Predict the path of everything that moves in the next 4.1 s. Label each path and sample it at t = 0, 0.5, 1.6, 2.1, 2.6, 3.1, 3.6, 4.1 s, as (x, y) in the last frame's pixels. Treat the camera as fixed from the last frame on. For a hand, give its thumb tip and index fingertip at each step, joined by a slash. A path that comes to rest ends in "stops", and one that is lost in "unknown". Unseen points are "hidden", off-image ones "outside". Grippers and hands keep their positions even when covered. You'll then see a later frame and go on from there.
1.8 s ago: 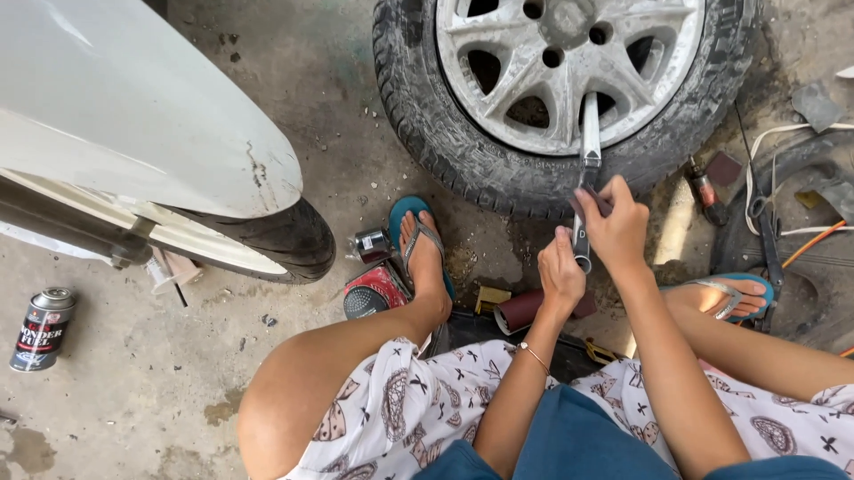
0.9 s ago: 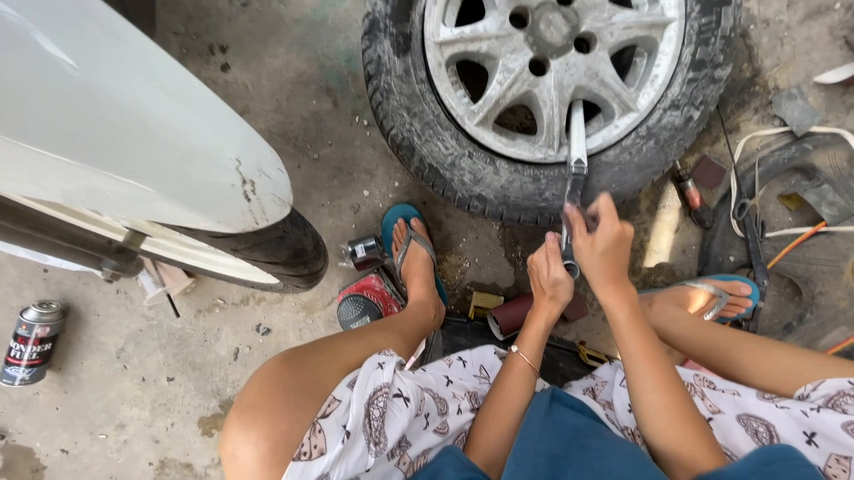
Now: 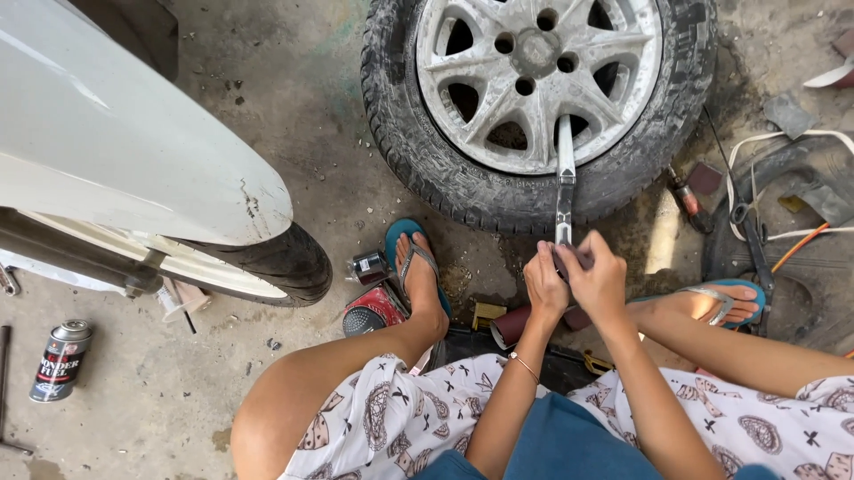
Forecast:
folded maroon sandpaper piece: (572, 260) (638, 254) (668, 244) (666, 247) (636, 237) (620, 259) (624, 263) (640, 267)
left hand: (537, 244)/(560, 269) (567, 235)/(515, 206) (641, 288)/(581, 243) (594, 244)/(531, 208) (551, 235)/(494, 208) (599, 262)/(575, 228) (600, 264)/(595, 236) (601, 263)/(581, 245)
right hand: (556, 249)/(579, 260) (649, 230)/(650, 259) (686, 226)/(664, 232) (681, 229)/(661, 234) (663, 225)/(639, 228) (639, 264)/(625, 237) (655, 262)/(642, 252) (681, 264)/(674, 256)

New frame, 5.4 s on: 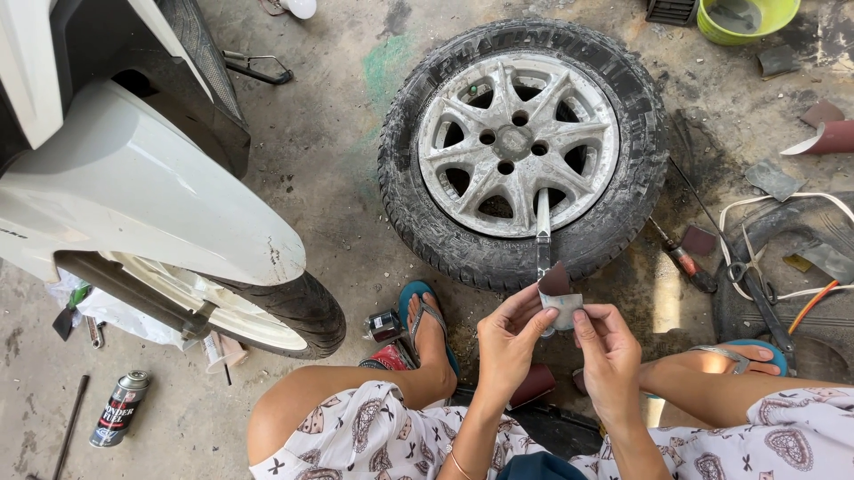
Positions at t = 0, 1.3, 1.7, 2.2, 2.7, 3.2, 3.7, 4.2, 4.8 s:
folded maroon sandpaper piece: (559, 299) (547, 304) (564, 321) (564, 319) (567, 310) (570, 315) (586, 316) (586, 308) (579, 315)
left hand: (554, 313)/(545, 283) (538, 309)/(531, 300) (553, 321)/(547, 316) (555, 317)/(550, 298) (565, 317)/(576, 306) (563, 319)/(556, 294) (566, 318)/(561, 305) (563, 319)/(546, 291) (548, 310)/(545, 293)
right hand: (578, 315)/(574, 319) (598, 311)/(594, 305) (601, 315)/(586, 301) (603, 311)/(590, 298) (567, 319)/(582, 284) (573, 329)/(594, 285) (590, 318)/(599, 293) (601, 308)/(605, 287) (589, 316)/(602, 305)

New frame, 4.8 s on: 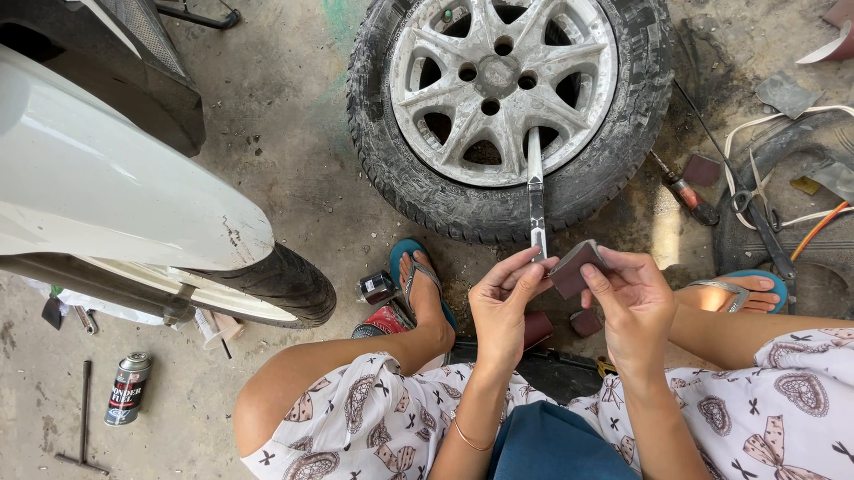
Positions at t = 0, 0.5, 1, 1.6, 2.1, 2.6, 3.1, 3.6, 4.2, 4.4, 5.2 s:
folded maroon sandpaper piece: (576, 269) (568, 270) (570, 270) (567, 273) (571, 275) (561, 265) (546, 257) (553, 260) (562, 234) (551, 220) (547, 220)
left hand: (543, 267)/(539, 249) (554, 274)/(538, 259) (560, 274)/(546, 258) (554, 278)/(534, 270) (560, 276)/(538, 256) (545, 266)/(541, 260) (535, 263)/(528, 256) (542, 263)/(538, 260) (567, 278)/(530, 263) (562, 271)/(542, 280) (548, 279)/(544, 276)
right hand: (587, 269)/(601, 256) (584, 270)/(594, 245) (585, 271)/(595, 241) (586, 271)/(592, 244) (578, 276)/(593, 251) (576, 262)/(579, 255) (573, 260)/(553, 272) (573, 258)/(546, 227) (542, 239)/(557, 227) (531, 230)/(554, 227) (529, 223)/(552, 226)

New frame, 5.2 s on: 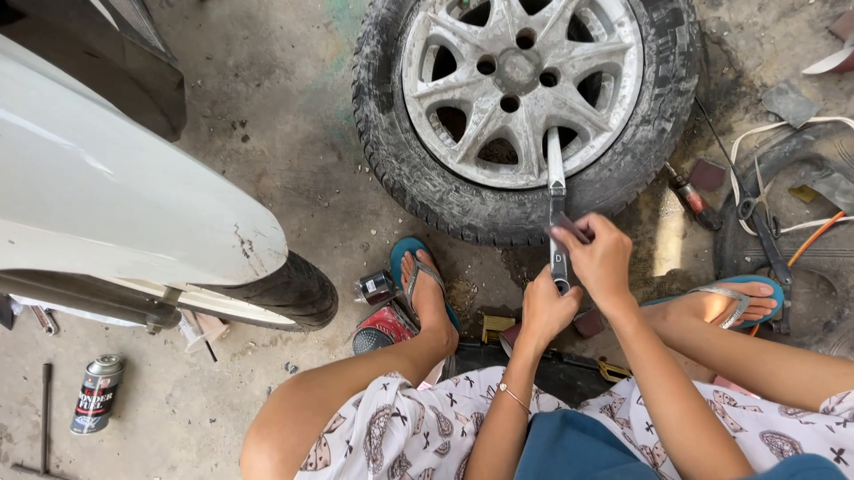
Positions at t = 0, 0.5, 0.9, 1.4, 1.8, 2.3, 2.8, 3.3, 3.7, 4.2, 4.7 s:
folded maroon sandpaper piece: (570, 231) (564, 226) (569, 246) (572, 242) (566, 232) (566, 251) (563, 255) (560, 230) (557, 231) (556, 235) (554, 241)
left hand: (572, 293)/(566, 289) (573, 294)/(566, 288) (584, 293)/(560, 287) (544, 322)/(539, 306) (552, 363)/(557, 336) (517, 356)/(544, 310) (528, 343)/(552, 317) (542, 340)/(542, 321) (541, 337)/(540, 321) (544, 340)/(548, 317) (543, 341)/(558, 314)
right hand: (551, 233)/(575, 237) (549, 227)/(571, 232) (552, 250)/(570, 251) (556, 246)/(571, 246) (553, 231)/(576, 246) (547, 252)/(568, 257) (545, 254)/(565, 260) (544, 231)/(563, 237) (546, 233)/(564, 239) (544, 235)/(564, 249) (543, 240)/(565, 255)

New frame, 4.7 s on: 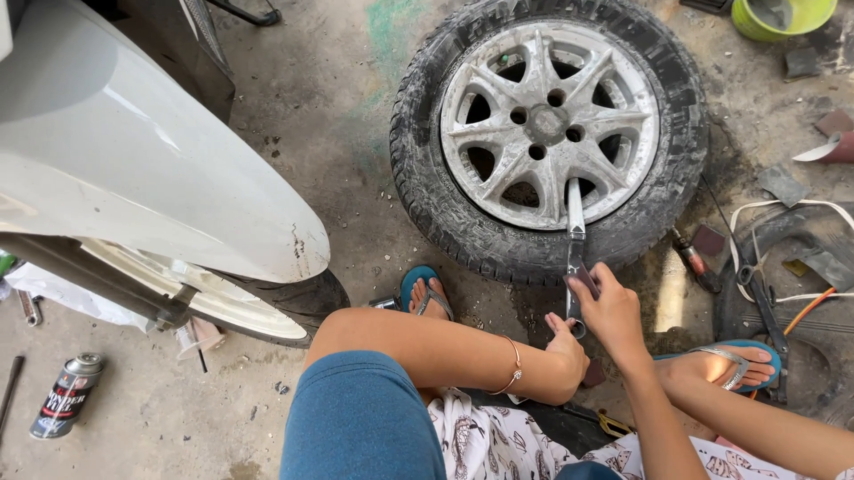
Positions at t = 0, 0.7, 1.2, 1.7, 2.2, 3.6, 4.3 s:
folded maroon sandpaper piece: (582, 281) (586, 285) (587, 279) (586, 270) (586, 269) (584, 270) (590, 299)
left hand: (559, 382)/(573, 357) (566, 383)/(579, 359) (564, 375)/(570, 360) (564, 375)/(571, 360) (562, 376)/(571, 362) (562, 373)/(571, 355) (554, 397)/(566, 380)
right hand: (572, 279)/(591, 296) (574, 284)/(591, 300) (572, 277)/(592, 285) (573, 270)/(591, 281) (574, 268)/(588, 280) (574, 269)/(587, 281) (578, 297)/(593, 308)

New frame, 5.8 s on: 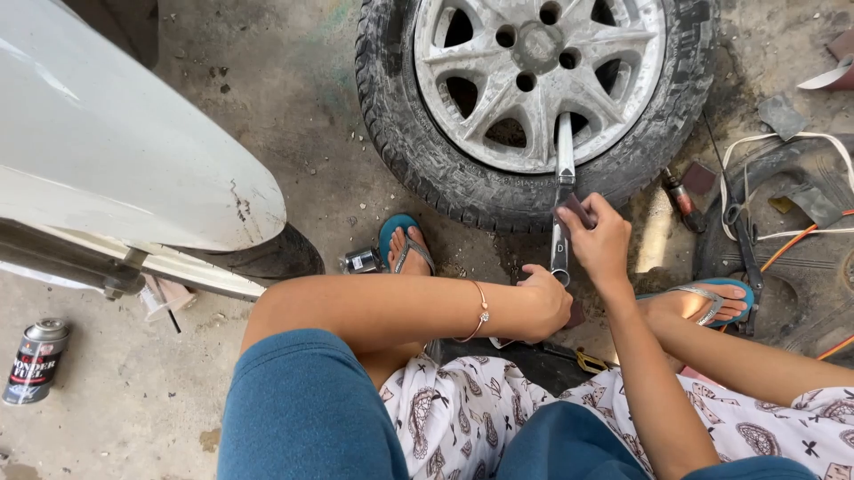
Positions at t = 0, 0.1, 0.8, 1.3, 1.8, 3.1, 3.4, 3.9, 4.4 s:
folded maroon sandpaper piece: (575, 212) (576, 226) (572, 228) (573, 213) (570, 214) (568, 212) (574, 243) (586, 239) (571, 223)
left hand: (537, 316)/(541, 310) (537, 313)/(539, 308) (536, 319)/(536, 310) (539, 322)/(537, 311) (538, 329)/(544, 312) (532, 330)/(542, 312) stops
right hand: (559, 212)/(577, 220) (557, 227)/(576, 237) (552, 229)/(571, 236) (556, 214)/(575, 224) (551, 214)/(578, 211) (555, 211)/(577, 211) (560, 238)/(578, 244) (570, 237)/(586, 240) (555, 216)/(573, 228)

